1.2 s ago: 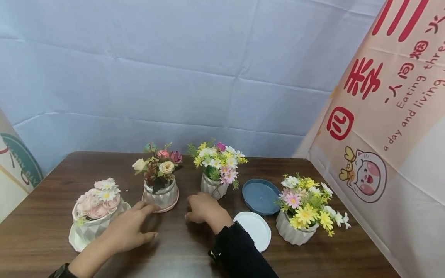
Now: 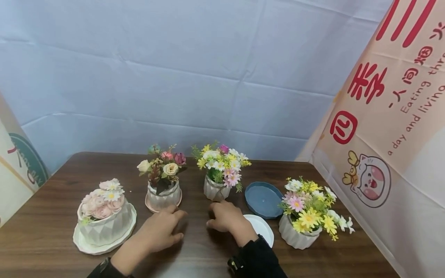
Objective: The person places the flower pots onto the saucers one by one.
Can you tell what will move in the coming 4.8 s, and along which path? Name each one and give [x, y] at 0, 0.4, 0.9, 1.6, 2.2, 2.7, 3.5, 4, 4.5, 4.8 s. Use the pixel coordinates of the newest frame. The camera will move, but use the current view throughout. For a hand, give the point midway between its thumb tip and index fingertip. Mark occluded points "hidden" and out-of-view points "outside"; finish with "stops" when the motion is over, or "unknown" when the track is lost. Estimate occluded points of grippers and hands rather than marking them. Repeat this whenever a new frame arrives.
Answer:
left hand: [189, 224] [190, 223] [197, 217] [204, 207] [209, 202] [211, 194] [215, 182] [222, 177] stops
right hand: [214, 217] [225, 219] [238, 220] [252, 223] [264, 226] [270, 227] [273, 232] stops

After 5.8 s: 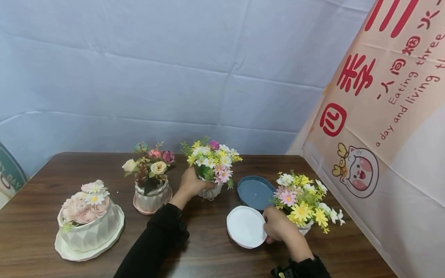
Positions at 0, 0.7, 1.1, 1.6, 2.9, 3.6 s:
small white saucer: [246, 227] [223, 221] [211, 221] stops
right hand: [269, 226] [247, 221] [235, 221] [232, 223] [233, 219] [234, 217]

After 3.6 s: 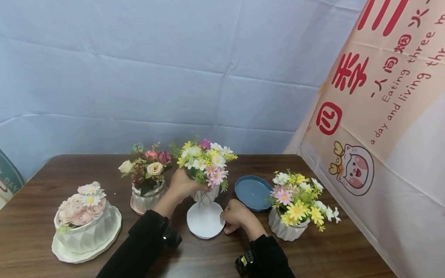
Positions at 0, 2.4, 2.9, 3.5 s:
small white saucer: [206, 219] hidden hidden [199, 204]
small white pot with twine, daisies and a purple flower: [205, 172] [211, 201] [206, 193] [202, 181]
left hand: [207, 177] [211, 209] [206, 200] [203, 185]

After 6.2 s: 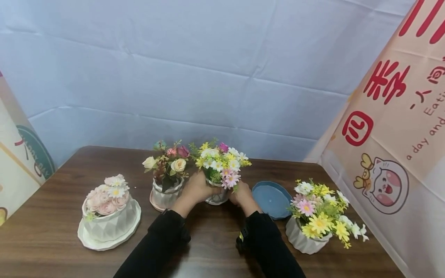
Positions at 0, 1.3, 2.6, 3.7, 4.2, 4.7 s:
left hand: [222, 181] [212, 209] [214, 229] [238, 218] [245, 215] [249, 212]
right hand: [236, 188] [235, 205] [245, 227] [284, 238] [307, 250] [324, 247]

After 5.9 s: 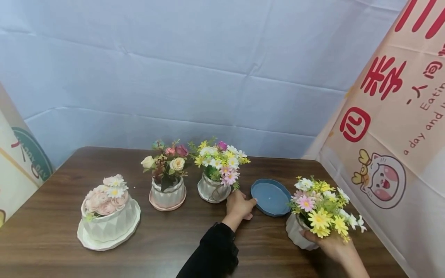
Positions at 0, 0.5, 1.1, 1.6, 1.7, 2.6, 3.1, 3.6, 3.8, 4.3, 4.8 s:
blue saucer: [271, 197] [271, 197] [271, 198] [275, 195] [275, 194] [269, 203] [259, 214] [257, 222] stops
left hand: [256, 197] [260, 200] [259, 198] [264, 193] [264, 193] [254, 200] [242, 210] [239, 218] [239, 218] [241, 215] [241, 215]
right hand: [318, 224] [315, 219] [318, 221] [320, 226] [321, 227] [323, 230] [323, 231] [322, 230] [321, 228] [318, 221] [314, 219]

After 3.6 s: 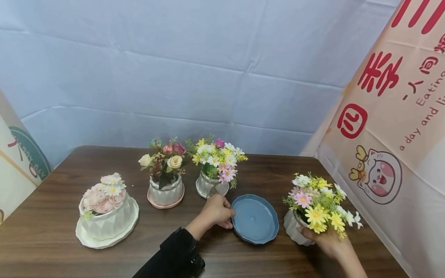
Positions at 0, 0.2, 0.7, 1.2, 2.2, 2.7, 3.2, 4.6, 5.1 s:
white ribbed pot with yellow, pink and white daisies: [311, 211] [311, 211] [312, 212] [312, 211] [307, 204] [292, 201] [272, 200] [263, 200] [264, 200]
right hand: [319, 227] [319, 224] [315, 218] [311, 215] [305, 204] [291, 202] [271, 202] [261, 203] [262, 203]

